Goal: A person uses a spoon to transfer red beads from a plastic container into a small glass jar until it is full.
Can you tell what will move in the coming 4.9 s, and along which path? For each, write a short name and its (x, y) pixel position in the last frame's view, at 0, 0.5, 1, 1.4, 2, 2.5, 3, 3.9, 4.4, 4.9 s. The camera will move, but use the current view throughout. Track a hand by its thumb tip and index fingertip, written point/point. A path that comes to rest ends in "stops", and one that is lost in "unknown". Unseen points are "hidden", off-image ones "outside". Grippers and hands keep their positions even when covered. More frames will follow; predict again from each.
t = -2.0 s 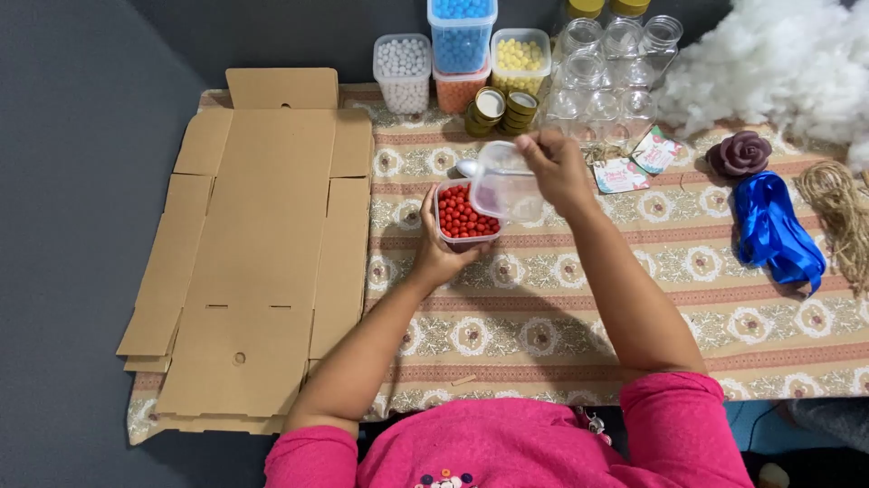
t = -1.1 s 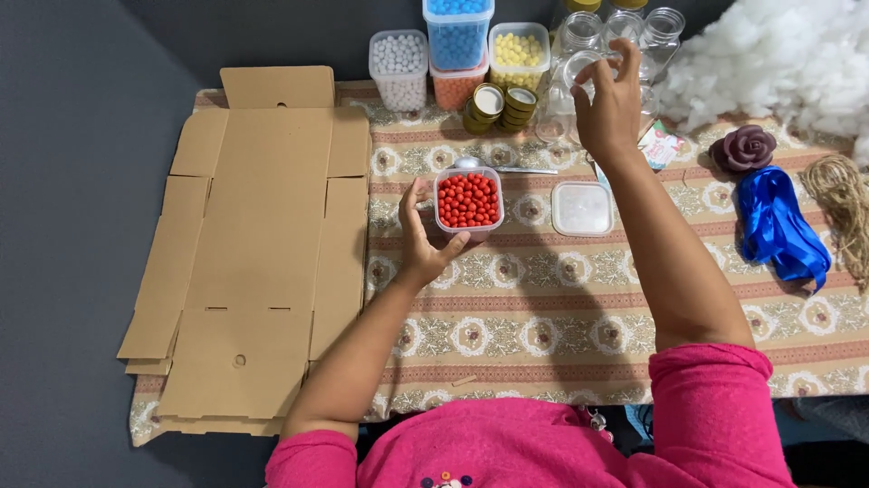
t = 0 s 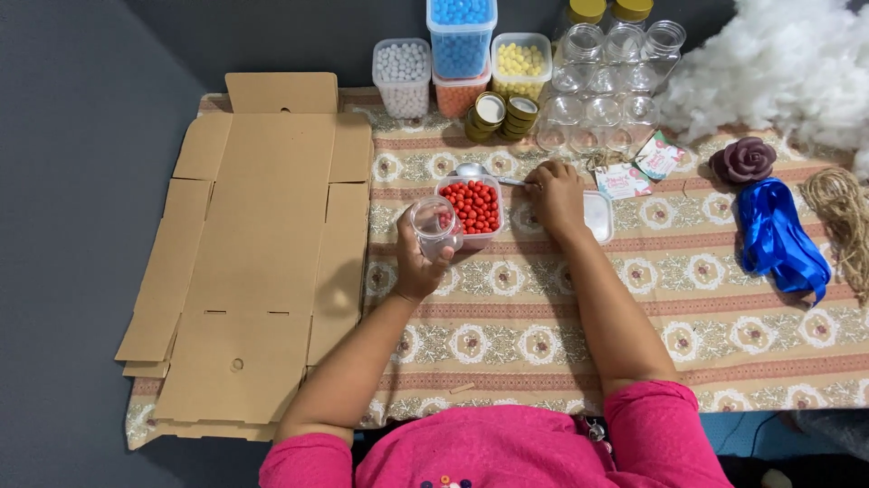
small glass jar: (436, 228) (460, 232) (441, 213) (441, 213) (448, 219) (441, 211) (436, 213) (439, 208) (435, 207) (434, 196)
metal spoon: (504, 179) (566, 160) (637, 207) (587, 163) (551, 165) (553, 163) (502, 164) (555, 149) (552, 158) (564, 157)
left hand: (457, 250)/(424, 205) (474, 258)/(452, 207) (456, 232)/(432, 198) (451, 235)/(429, 199) (453, 240)/(439, 197) (456, 235)/(425, 195) (454, 233)/(418, 201) (451, 232)/(421, 197) (443, 228)/(413, 194) (445, 223)/(415, 186)
right hand: (527, 186)/(529, 180) (564, 152)/(572, 151) (660, 153)/(630, 176) (627, 137)/(602, 146) (595, 135)/(574, 146) (607, 134)/(589, 143) (545, 136)/(526, 148) (593, 122)/(570, 136) (597, 125)/(578, 137) (604, 123)/(586, 134)

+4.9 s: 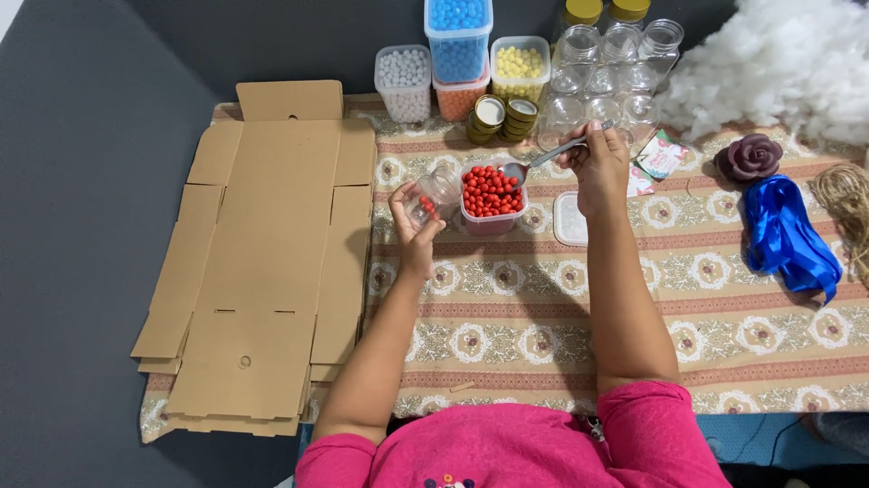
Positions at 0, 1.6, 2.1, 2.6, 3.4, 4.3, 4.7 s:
metal spoon: (550, 155) hidden hidden hidden (549, 162) (541, 162) (522, 161)

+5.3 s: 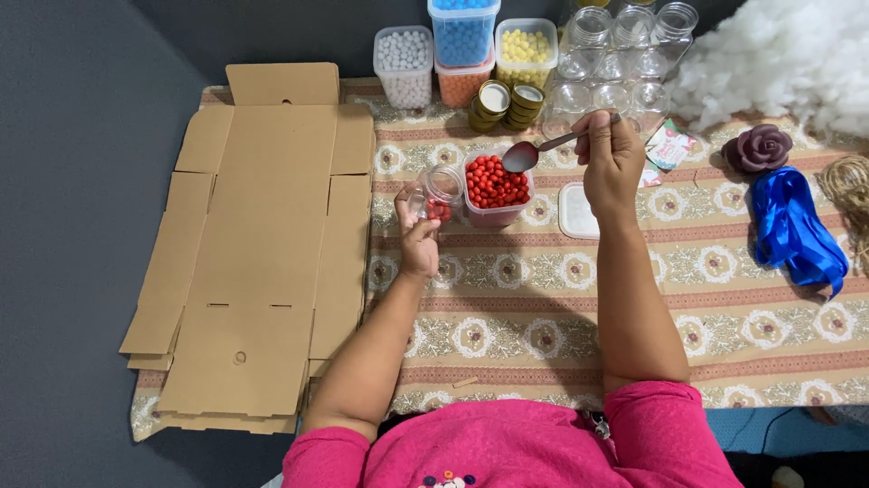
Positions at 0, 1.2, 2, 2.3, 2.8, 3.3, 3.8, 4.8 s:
left hand: (437, 219)/(412, 187) (414, 198)/(423, 193) stops
right hand: (603, 111)/(574, 129) (614, 112)/(588, 128) (613, 113)/(582, 131) (593, 115)/(566, 137) (567, 124)/(541, 143) (588, 117)/(559, 136) (585, 115)/(553, 137) (570, 123)/(545, 142)

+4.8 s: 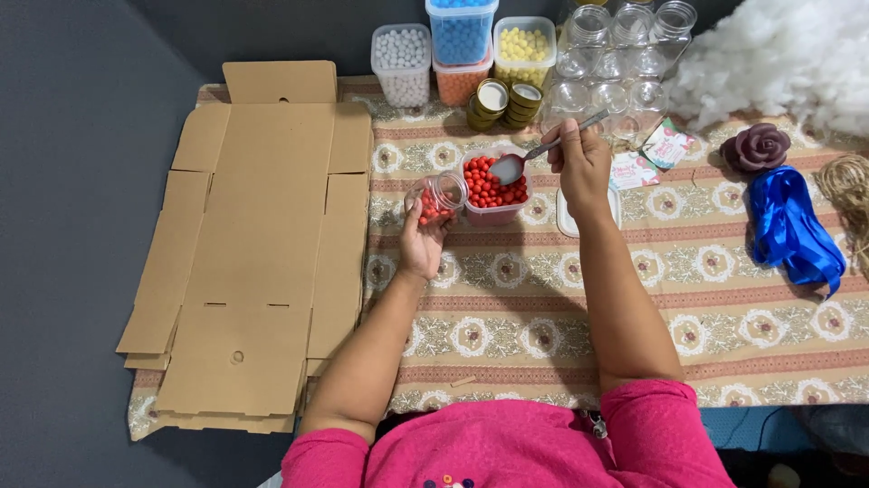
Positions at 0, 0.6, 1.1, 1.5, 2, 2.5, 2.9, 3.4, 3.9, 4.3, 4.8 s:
metal spoon: (545, 148) (546, 149) (554, 144) (526, 152) (553, 145) (546, 147) (547, 147) (547, 148) (541, 145) (534, 147) (543, 150)
right hand: (569, 121)/(544, 140) (575, 121)/(551, 138) (591, 113)/(565, 130) (554, 129)/(524, 147) (571, 124)/(547, 142) (569, 121)/(545, 142) (574, 120)/(549, 139) (575, 122)/(552, 138) (574, 118)/(548, 135) (562, 124)/(533, 139) (567, 122)/(543, 142)

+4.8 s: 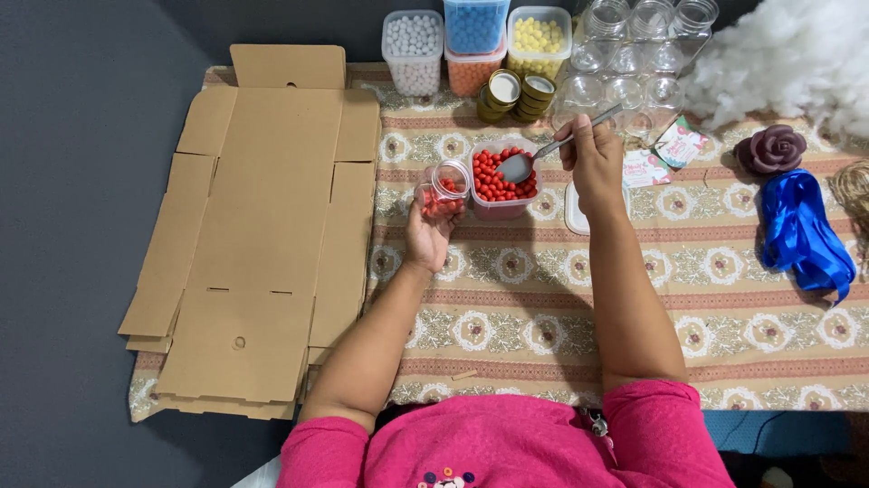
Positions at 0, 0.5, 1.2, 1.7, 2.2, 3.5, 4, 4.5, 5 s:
metal spoon: (555, 145) (555, 145) (529, 149) (565, 144) (556, 144) (516, 156) (553, 143) stops
right hand: (581, 117)/(555, 137) (587, 117)/(563, 133) (557, 130)/(528, 144) (589, 118)/(562, 138) (582, 119)/(555, 138) (537, 140)/(513, 149) (564, 125)/(546, 144) (581, 120)/(555, 137) (590, 117)/(564, 133)

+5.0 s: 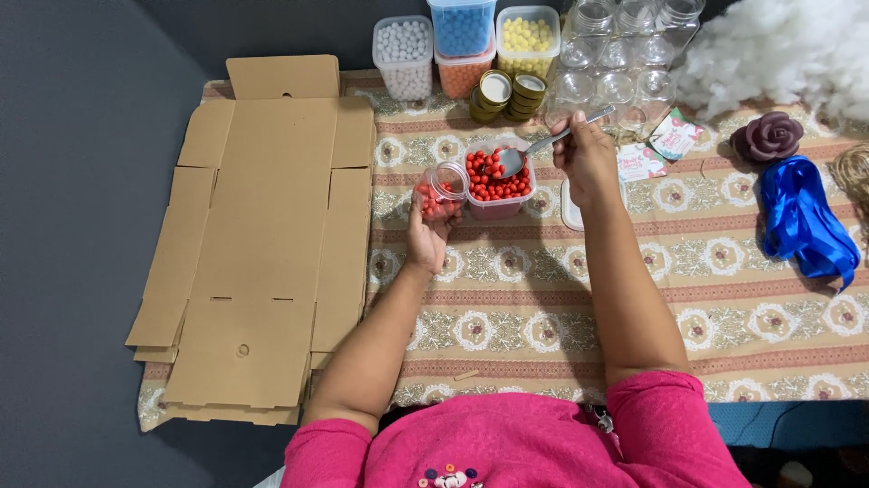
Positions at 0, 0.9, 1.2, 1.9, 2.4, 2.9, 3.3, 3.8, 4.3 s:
metal spoon: (549, 141) (514, 152) (548, 138) (539, 146) (549, 140) (550, 138) (505, 155) (543, 138) (538, 144)
right hand: (579, 113)/(555, 129) (534, 134)/(511, 148) (562, 118)/(544, 139) (559, 121)/(537, 139) (578, 111)/(554, 129) (585, 106)/(558, 125) (524, 139)/(504, 149) (559, 116)/(540, 135) (562, 118)/(538, 137)

